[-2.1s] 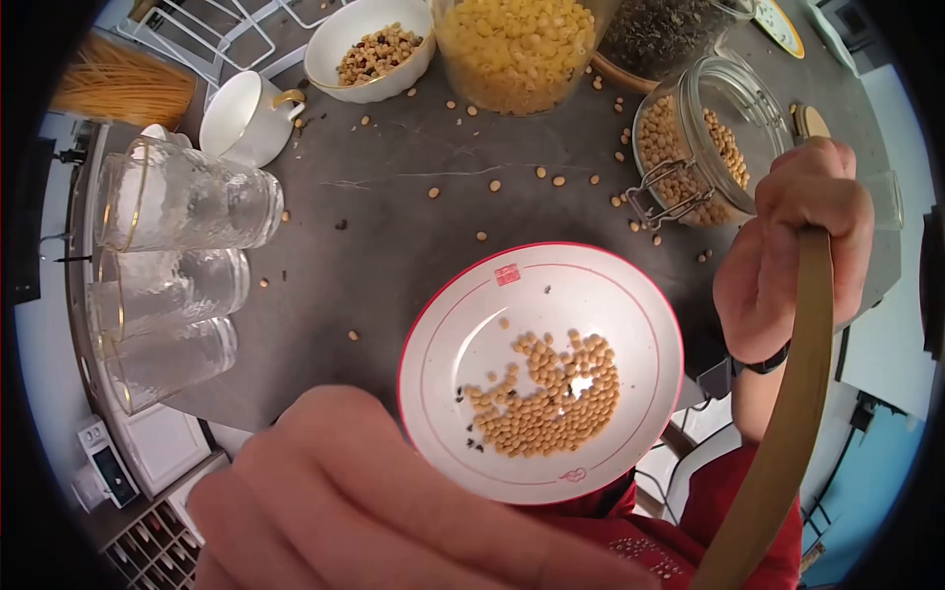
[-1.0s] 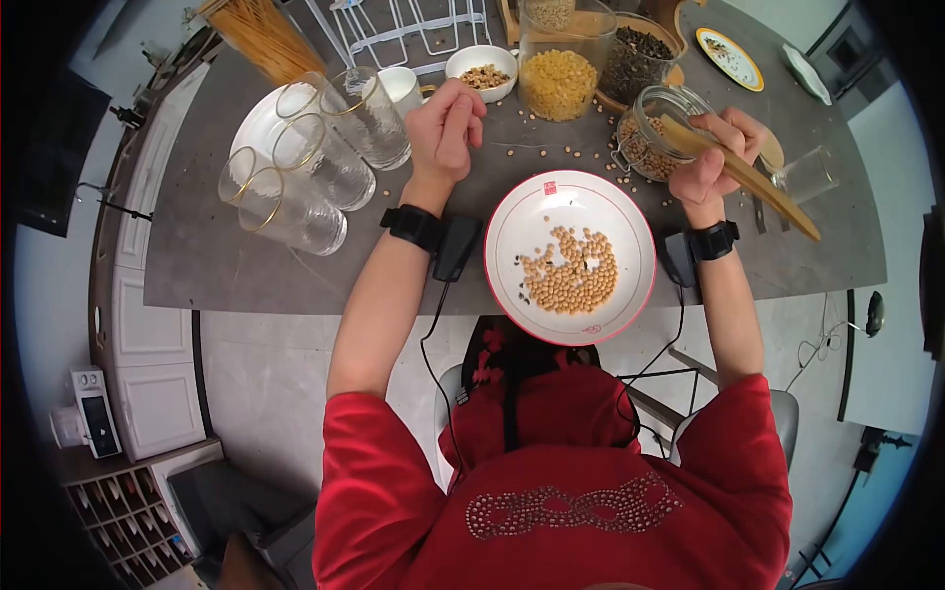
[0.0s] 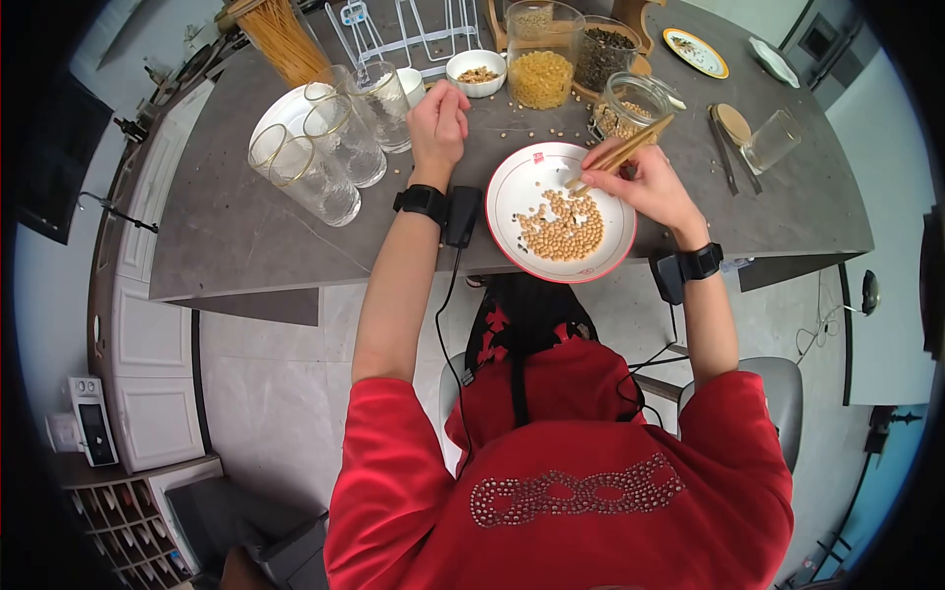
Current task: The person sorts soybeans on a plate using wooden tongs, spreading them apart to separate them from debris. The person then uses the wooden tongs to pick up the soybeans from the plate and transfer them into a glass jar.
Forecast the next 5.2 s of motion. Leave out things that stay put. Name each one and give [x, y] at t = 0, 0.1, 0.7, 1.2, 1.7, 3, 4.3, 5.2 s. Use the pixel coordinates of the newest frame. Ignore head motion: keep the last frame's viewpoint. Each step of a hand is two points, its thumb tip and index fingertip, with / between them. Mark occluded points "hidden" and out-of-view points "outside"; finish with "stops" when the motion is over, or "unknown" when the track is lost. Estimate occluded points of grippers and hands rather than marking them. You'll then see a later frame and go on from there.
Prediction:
wooden tongs: [620, 153] [622, 155] [625, 162] [619, 156] [675, 106] [598, 154] [702, 89] [589, 165]
right hand: [587, 178]/[591, 170] [588, 182]/[589, 173] [597, 180]/[591, 163] [594, 177]/[591, 162] [643, 116]/[642, 102] [577, 178]/[571, 164] [671, 91]/[670, 78] [571, 194]/[564, 177]

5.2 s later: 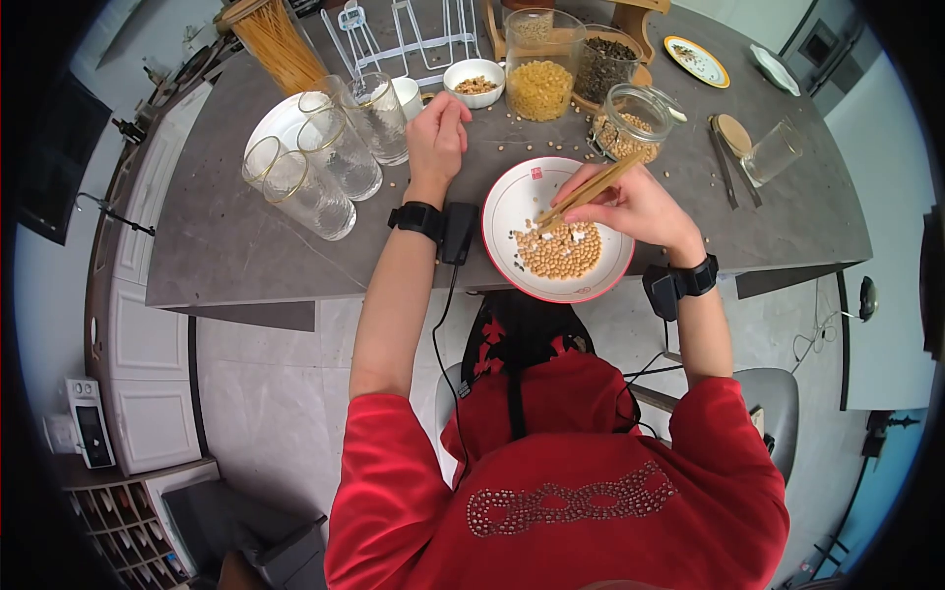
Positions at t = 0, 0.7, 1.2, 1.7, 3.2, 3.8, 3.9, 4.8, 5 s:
wooden tongs: [589, 187] [694, 119] [650, 148] [615, 178] [619, 170] [622, 166] [619, 171] [700, 119] [644, 151]
right hand: [570, 217]/[563, 199] [666, 123]/[661, 111] [625, 158]/[621, 138] [591, 198]/[588, 183] [595, 192]/[589, 173] [595, 182]/[593, 167] [594, 185]/[590, 172] [669, 116]/[670, 98] [616, 160]/[611, 142]

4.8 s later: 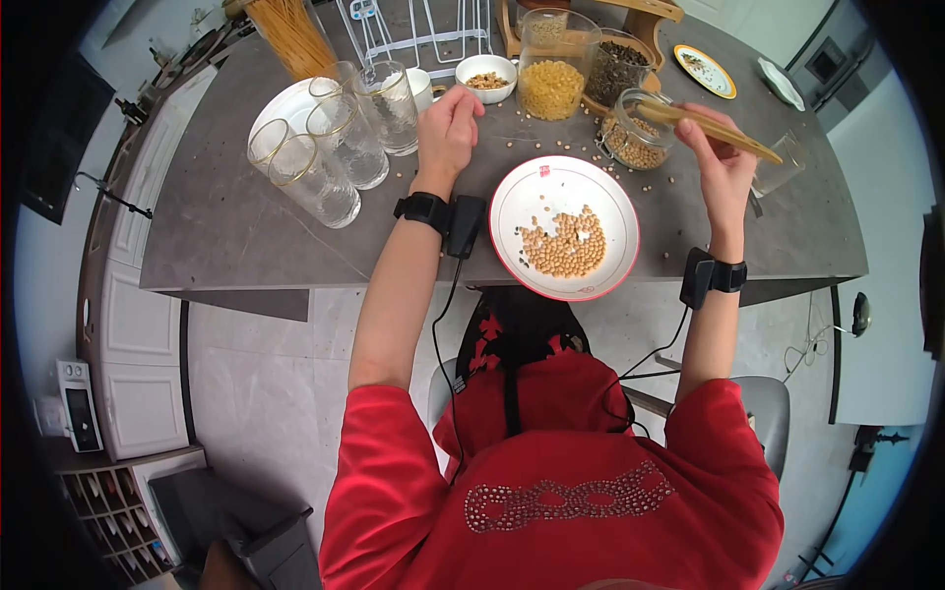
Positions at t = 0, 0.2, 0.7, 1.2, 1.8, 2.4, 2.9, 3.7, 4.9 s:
wooden tongs: [710, 128] [655, 156] [605, 176] [701, 122] [595, 172] [649, 172] [618, 186] [602, 186] [604, 192]
right hand: [681, 124]/[683, 106] [627, 163]/[623, 146] [579, 198]/[576, 185] [676, 119]/[675, 103] [573, 194]/[567, 179] [623, 182]/[618, 162] [596, 208]/[588, 191] [576, 210]/[572, 195] [580, 213]/[573, 196]

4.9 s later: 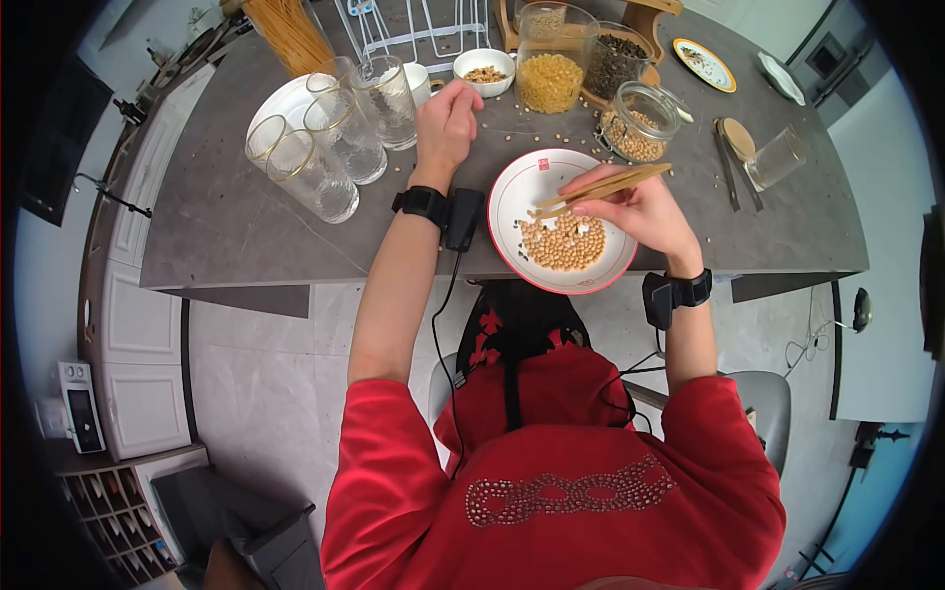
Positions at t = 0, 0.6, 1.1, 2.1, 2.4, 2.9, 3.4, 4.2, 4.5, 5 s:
wooden tongs: [602, 187] [706, 129] [680, 159] [690, 177] [675, 171] [736, 162] [725, 186] [714, 186] [705, 186] [752, 148]
right hand: [579, 208]/[571, 191] [678, 123]/[679, 107] [655, 158]/[654, 146] [666, 176]/[668, 162] [650, 172]/[652, 160] [709, 153]/[706, 141] [701, 185]/[698, 173] [692, 185]/[689, 174] [684, 188]/[682, 178] [731, 139]/[728, 125]

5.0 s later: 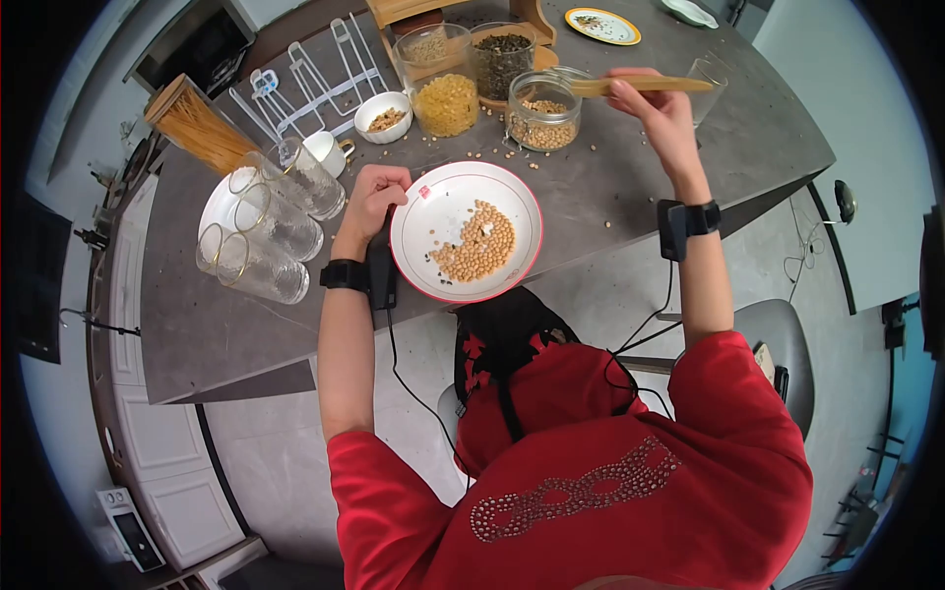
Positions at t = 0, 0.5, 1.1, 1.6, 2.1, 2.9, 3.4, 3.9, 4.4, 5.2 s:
wooden tongs: [641, 86] [641, 131] [656, 186] [680, 166] [696, 180] [604, 81] [585, 140] [604, 113] [579, 129] [593, 93]
left hand: [402, 197]/[401, 202] [401, 198]/[402, 201] [402, 199]/[401, 203] [402, 197]/[401, 201] [403, 195]/[401, 201] [402, 171]/[407, 193] [413, 191]/[420, 191] [406, 196]/[404, 201] [403, 200]/[419, 185] [389, 208]/[415, 188]
right hand: [614, 86]/[609, 74] [619, 135]/[616, 127] [640, 199]/[631, 185] [661, 177]/[653, 166] [681, 189]/[674, 179] [586, 92]/[573, 84] [565, 154]/[558, 143] [586, 118]/[578, 105] [557, 143]/[552, 131] [570, 98]/[564, 85]

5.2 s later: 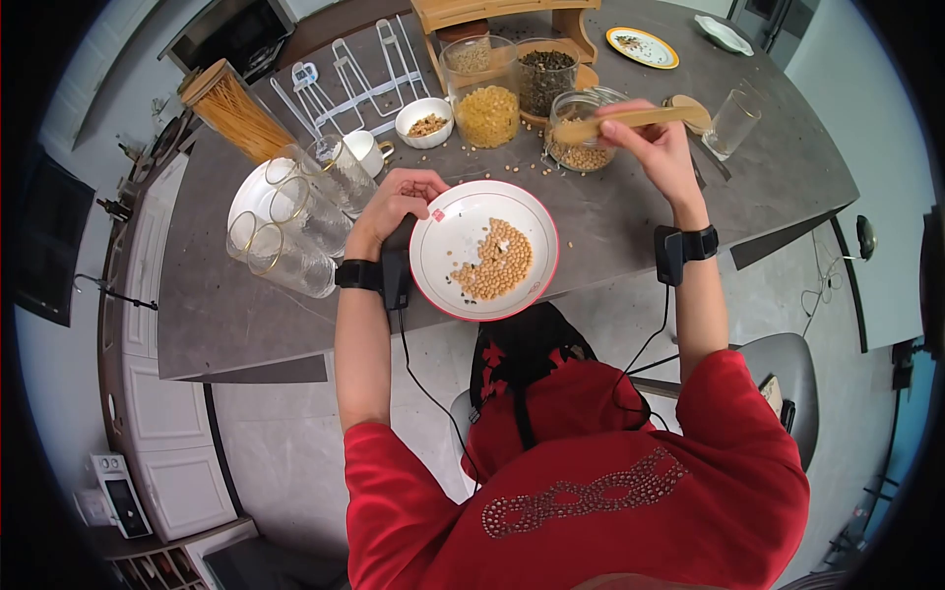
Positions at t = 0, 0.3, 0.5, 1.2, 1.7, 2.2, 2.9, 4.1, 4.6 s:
wooden tongs: [629, 121] [600, 157] [594, 156] [590, 155] [641, 117] [600, 160] [598, 146] [652, 108] [577, 148]
right hand: [606, 125]/[602, 110] [578, 171]/[574, 156] [572, 167]/[569, 152] [568, 163]/[570, 150] [611, 122]/[605, 114] [576, 172]/[571, 161] [574, 154]/[570, 143] [622, 105]/[618, 98] [554, 155]/[553, 146]

